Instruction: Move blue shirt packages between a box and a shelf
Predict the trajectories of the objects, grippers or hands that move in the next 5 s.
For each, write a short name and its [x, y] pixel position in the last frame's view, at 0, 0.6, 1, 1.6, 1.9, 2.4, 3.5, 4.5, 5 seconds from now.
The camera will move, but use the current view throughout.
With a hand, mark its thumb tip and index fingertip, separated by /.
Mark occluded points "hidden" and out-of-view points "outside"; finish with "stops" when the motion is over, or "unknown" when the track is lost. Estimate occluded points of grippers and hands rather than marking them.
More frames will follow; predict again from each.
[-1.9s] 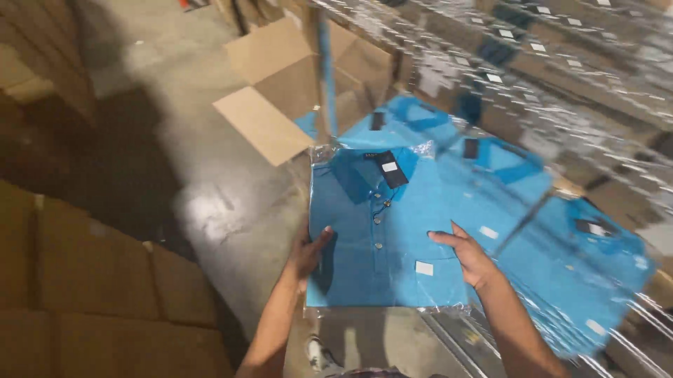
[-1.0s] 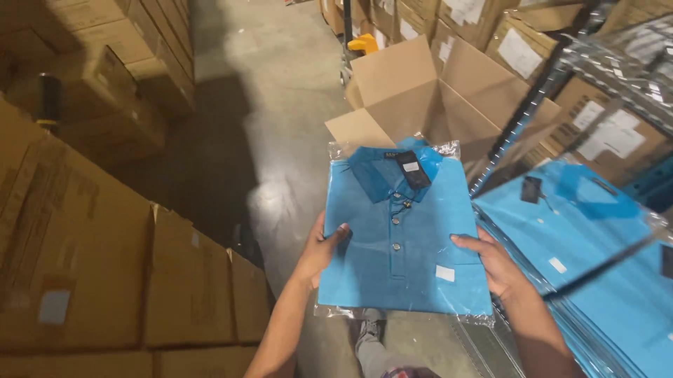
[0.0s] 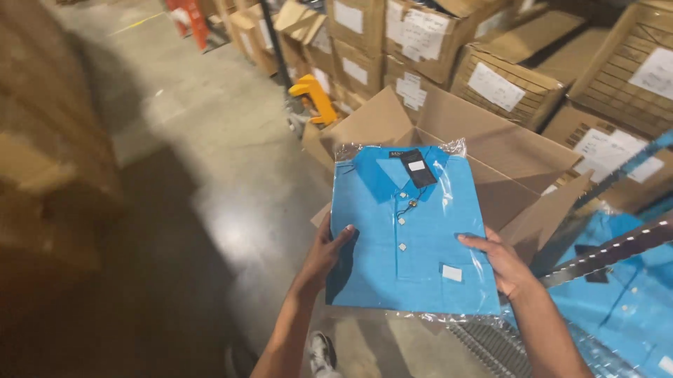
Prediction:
blue polo shirt package: [410, 231] [397, 196] [419, 178] [433, 183] [427, 201] [406, 219] [408, 220] [409, 213] [409, 213]
left hand: [355, 224]/[349, 206] [349, 171]/[347, 158] [379, 155]/[380, 142] [411, 158]/[406, 157] [406, 182]/[404, 179] [385, 208]/[385, 202] [392, 221]/[385, 217] [377, 118]/[387, 124] [372, 107]/[383, 110]
right hand: [456, 240]/[458, 224] [427, 213]/[437, 205] [450, 193]/[462, 187] [454, 195]/[465, 196] [444, 207]/[458, 207] [421, 230]/[438, 230] [427, 232]/[436, 233] [474, 175]/[463, 167] [506, 186]/[495, 172]

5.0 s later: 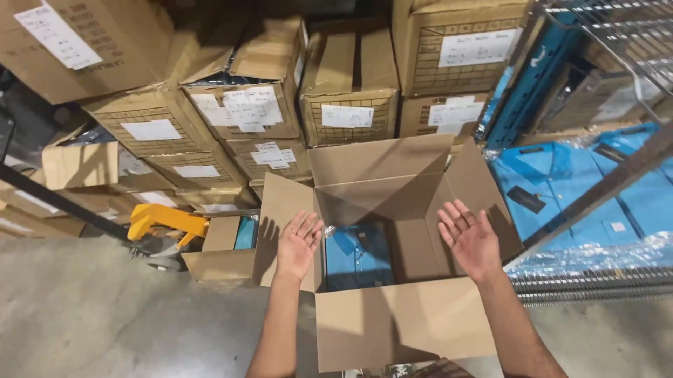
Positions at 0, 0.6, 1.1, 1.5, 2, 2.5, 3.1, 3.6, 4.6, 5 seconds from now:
left hand: [296, 219]/[304, 211] [308, 209]/[318, 201] [387, 219]/[399, 215] [522, 258]/[535, 255] outside outside outside outside outside outside
right hand: [483, 210]/[456, 201] [506, 223]/[476, 210] [607, 289]/[567, 262] outside outside outside outside outside outside outside

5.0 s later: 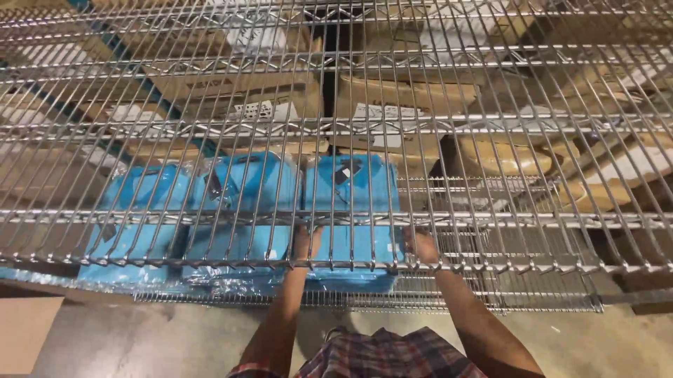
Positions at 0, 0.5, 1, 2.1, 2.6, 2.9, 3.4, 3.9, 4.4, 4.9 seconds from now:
blue polo shirt package: [353, 213] [355, 223] [362, 231] [362, 246] [300, 298] [232, 365] outside outside outside outside
left hand: [326, 226]/[315, 226] [329, 236]/[311, 223] [324, 233]/[305, 222] [305, 251]/[308, 245] [243, 355]/[239, 314] outside outside outside outside outside
right hand: [408, 227]/[412, 233] [381, 236]/[390, 239] [399, 240]/[409, 236] [404, 248]/[406, 238] [345, 278]/[338, 258] [276, 322]/[271, 306] outside outside outside outside

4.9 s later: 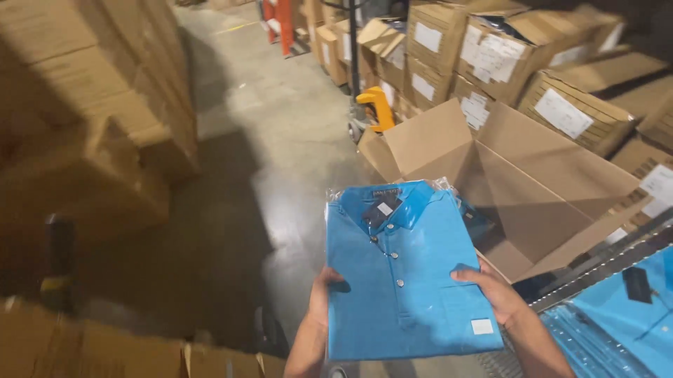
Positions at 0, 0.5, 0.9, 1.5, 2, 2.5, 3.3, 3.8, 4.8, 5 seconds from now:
blue polo shirt package: [407, 273] [406, 230] [439, 197] [459, 167] [471, 185] [455, 220] [440, 237] [453, 218] stops
left hand: [340, 277]/[346, 256] [351, 212]/[366, 202] [392, 177]/[402, 172] [424, 140]/[435, 140] [449, 162]/[455, 155] [434, 200]/[435, 200] [421, 209]/[421, 207] [443, 196]/[441, 195] [456, 112]/[466, 115] [464, 121]/[475, 125]
right hand: [452, 277]/[449, 255] [444, 245]/[451, 238] [472, 207]/[479, 205] [484, 179]/[489, 186] [494, 201]/[507, 206] [471, 233]/[486, 241] [451, 268]/[460, 268] [471, 223]/[474, 234] [546, 193]/[541, 182] [541, 208]/[540, 194]

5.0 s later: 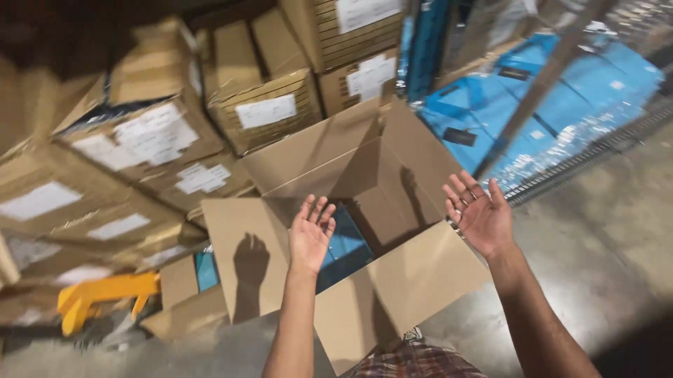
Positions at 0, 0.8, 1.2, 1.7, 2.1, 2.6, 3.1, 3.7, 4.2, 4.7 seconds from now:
blue polo shirt package: [612, 76] [612, 76] [612, 76] [612, 76] [612, 76] [612, 76] [612, 76] [612, 76] [612, 76] [593, 60]
left hand: [307, 208]/[314, 197] [513, 214]/[520, 212] [616, 200]/[622, 198] [640, 168]/[643, 168] [671, 116]/[672, 117] outside/[672, 91] [658, 91]/[647, 91] [598, 78]/[584, 92] [564, 91]/[554, 101] [569, 70]/[570, 63]
right hand: [494, 179]/[463, 172] outside/[657, 247] outside outside outside outside outside outside outside/[662, 43] [635, 65]/[615, 73]

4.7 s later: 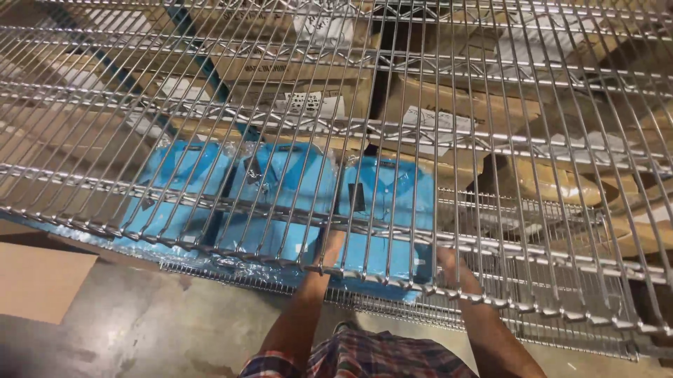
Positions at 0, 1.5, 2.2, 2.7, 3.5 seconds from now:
blue polo shirt package: [386, 218] [391, 234] [365, 258] [277, 321] outside
left hand: [320, 210]/[329, 204] [351, 235]/[334, 219] [328, 265]/[310, 249] [235, 363]/[217, 345] outside
right hand: [444, 257]/[428, 249] [424, 242]/[436, 242] [404, 259]/[407, 253] [321, 291]/[313, 265] outside

